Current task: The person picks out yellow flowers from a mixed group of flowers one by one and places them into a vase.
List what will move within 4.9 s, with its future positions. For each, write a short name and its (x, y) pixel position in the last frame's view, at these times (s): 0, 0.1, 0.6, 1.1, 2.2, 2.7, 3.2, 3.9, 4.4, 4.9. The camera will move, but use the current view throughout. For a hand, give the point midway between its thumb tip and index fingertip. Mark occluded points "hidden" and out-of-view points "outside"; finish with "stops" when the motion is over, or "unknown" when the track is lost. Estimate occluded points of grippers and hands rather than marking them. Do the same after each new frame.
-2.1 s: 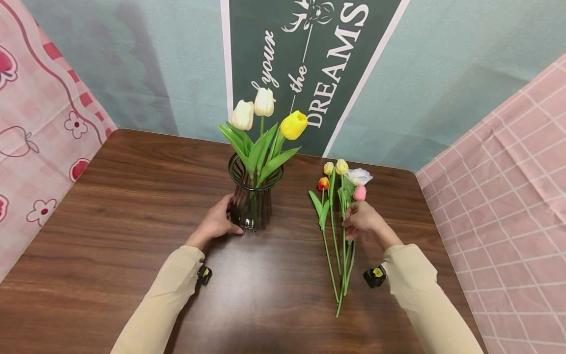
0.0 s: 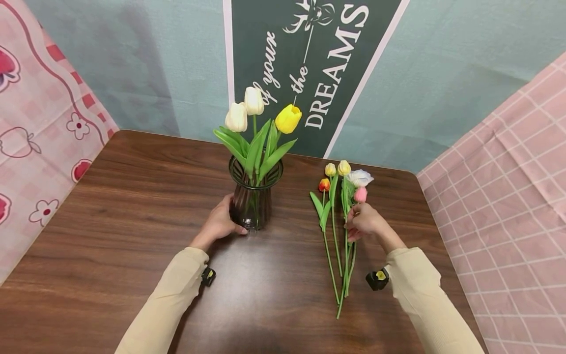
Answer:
pale yellow tulip: (346, 225) (346, 225) (347, 223) (346, 224) (347, 222) (348, 220) (346, 218) (345, 216) (346, 212) (348, 210)
right hand: (354, 226) (354, 226) (354, 224) (355, 225) (355, 225) (356, 222) (355, 221) (353, 220) (354, 217) (358, 214)

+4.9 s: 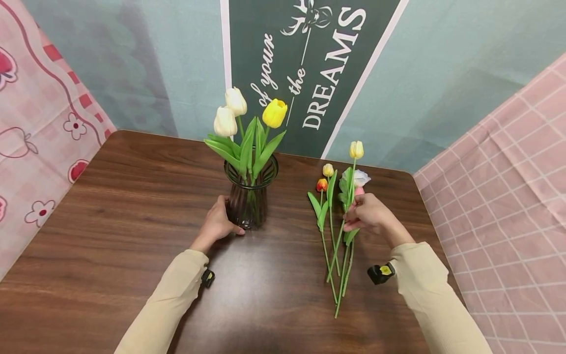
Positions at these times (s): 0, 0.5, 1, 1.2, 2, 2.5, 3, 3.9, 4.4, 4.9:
pale yellow tulip: (345, 211) (347, 209) (352, 202) (353, 198) (351, 191) (352, 189) (356, 182) (363, 163) stops
right hand: (355, 216) (354, 211) (356, 207) (357, 205) (354, 199) (355, 195) (360, 189) (353, 177) stops

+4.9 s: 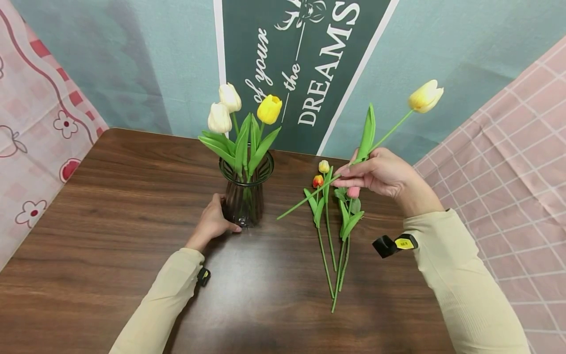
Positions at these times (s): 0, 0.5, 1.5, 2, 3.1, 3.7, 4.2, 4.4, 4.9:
pale yellow tulip: (358, 158) (362, 151) (372, 134) (370, 117) (329, 134) (308, 136) (281, 151) (267, 164) (267, 164)
right hand: (352, 172) (355, 163) (367, 140) (362, 126) (315, 145) (290, 153) (279, 160) (280, 162) (290, 168)

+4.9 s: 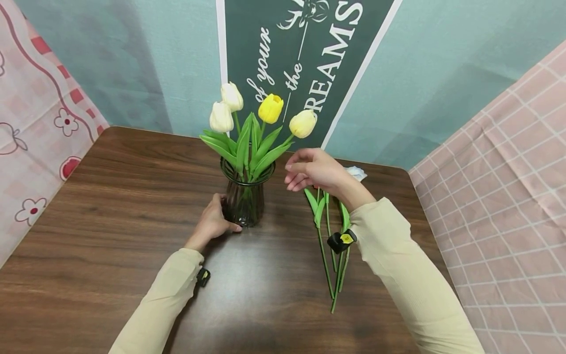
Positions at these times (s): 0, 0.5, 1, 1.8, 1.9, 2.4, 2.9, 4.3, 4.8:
right hand: (292, 168) (306, 175) (321, 187) (328, 206) (328, 207) (331, 212) (331, 213) stops

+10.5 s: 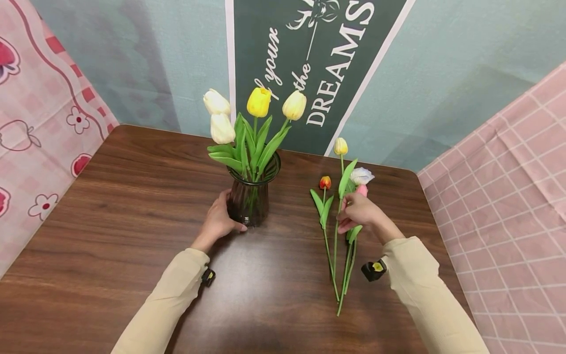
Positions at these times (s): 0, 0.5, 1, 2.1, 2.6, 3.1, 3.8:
pale yellow tulip: (339, 208) (341, 202) (342, 195) (350, 190) (352, 176) (352, 162) (354, 146)
right hand: (347, 216) (348, 210) (348, 205) (354, 199) (354, 187) (350, 176) (350, 158)

